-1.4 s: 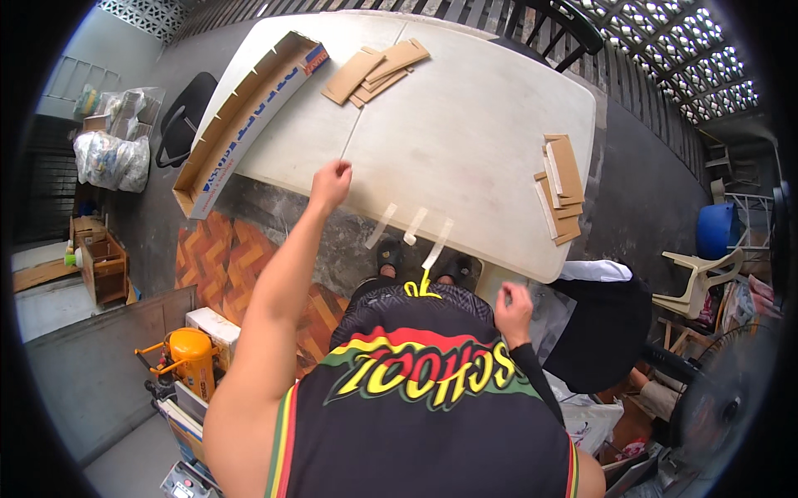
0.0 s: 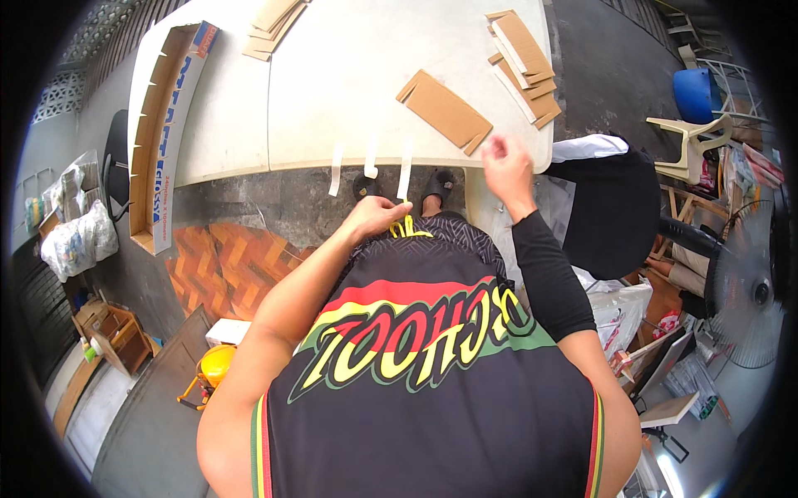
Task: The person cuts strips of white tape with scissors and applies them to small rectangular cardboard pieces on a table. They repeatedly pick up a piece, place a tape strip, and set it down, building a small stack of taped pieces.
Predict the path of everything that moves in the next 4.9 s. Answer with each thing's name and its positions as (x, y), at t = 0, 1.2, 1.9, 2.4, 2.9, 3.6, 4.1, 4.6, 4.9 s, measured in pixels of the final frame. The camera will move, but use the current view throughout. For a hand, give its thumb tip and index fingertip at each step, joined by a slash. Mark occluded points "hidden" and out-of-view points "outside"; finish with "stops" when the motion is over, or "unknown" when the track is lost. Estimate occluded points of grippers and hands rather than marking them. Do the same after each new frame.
notched brown cardboard rectangle: (444, 111) (444, 111) (456, 123) stops
strip of white tape: (405, 172) (490, 193) (449, 182) (444, 153) (439, 144) stops
left hand: (407, 207)/(395, 216) (389, 109)/(399, 83) (430, 175)/(433, 172) (421, 147)/(420, 142) (409, 131)/(397, 123) stops
right hand: (478, 152)/(491, 141) (487, 193)/(487, 196) (465, 190)/(468, 187) (469, 165)/(472, 163) (469, 154)/(475, 148) (469, 156)/(480, 152) stops

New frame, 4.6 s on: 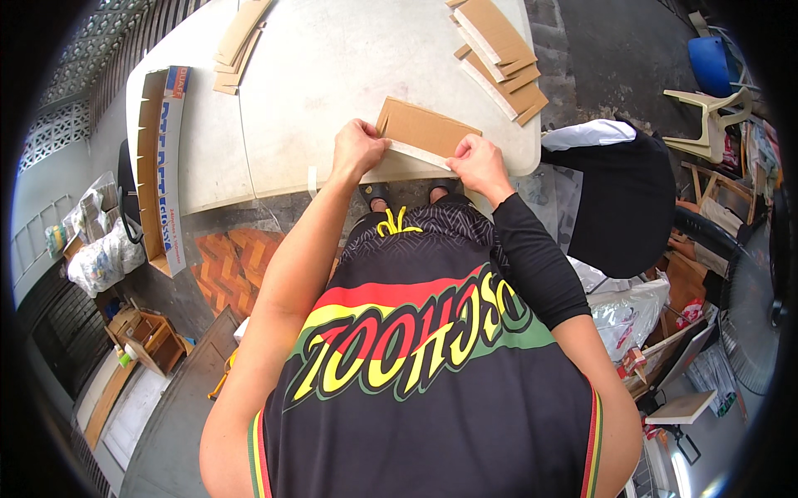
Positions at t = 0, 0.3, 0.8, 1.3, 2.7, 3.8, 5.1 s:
strip of white tape: (418, 153) (418, 154) (417, 154) (419, 154) (423, 154) (420, 149) (430, 143)
left hand: (386, 143)/(373, 139) (383, 143)/(372, 139) (383, 146)/(372, 142) (386, 143)/(374, 141) (396, 141)/(378, 141) (386, 130)/(369, 125) (382, 173)/(385, 164)
right hand: (449, 162)/(460, 158) (449, 163)/(459, 158) (449, 162)/(457, 154) (450, 161)/(457, 155) (450, 162)/(459, 156) (444, 155)/(459, 135) (450, 128)/(461, 107)

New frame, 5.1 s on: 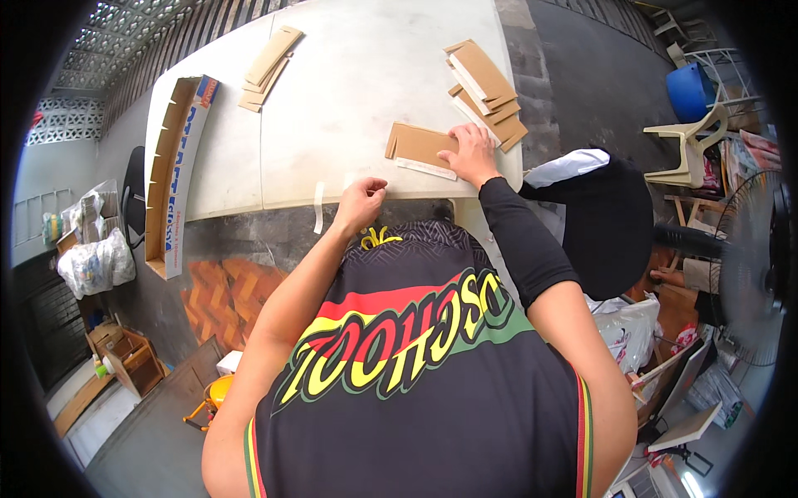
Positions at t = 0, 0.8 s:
left hand: (381, 192)/(384, 186) (387, 174)/(388, 170)
right hand: (443, 155)/(453, 136) (440, 168)/(461, 154)

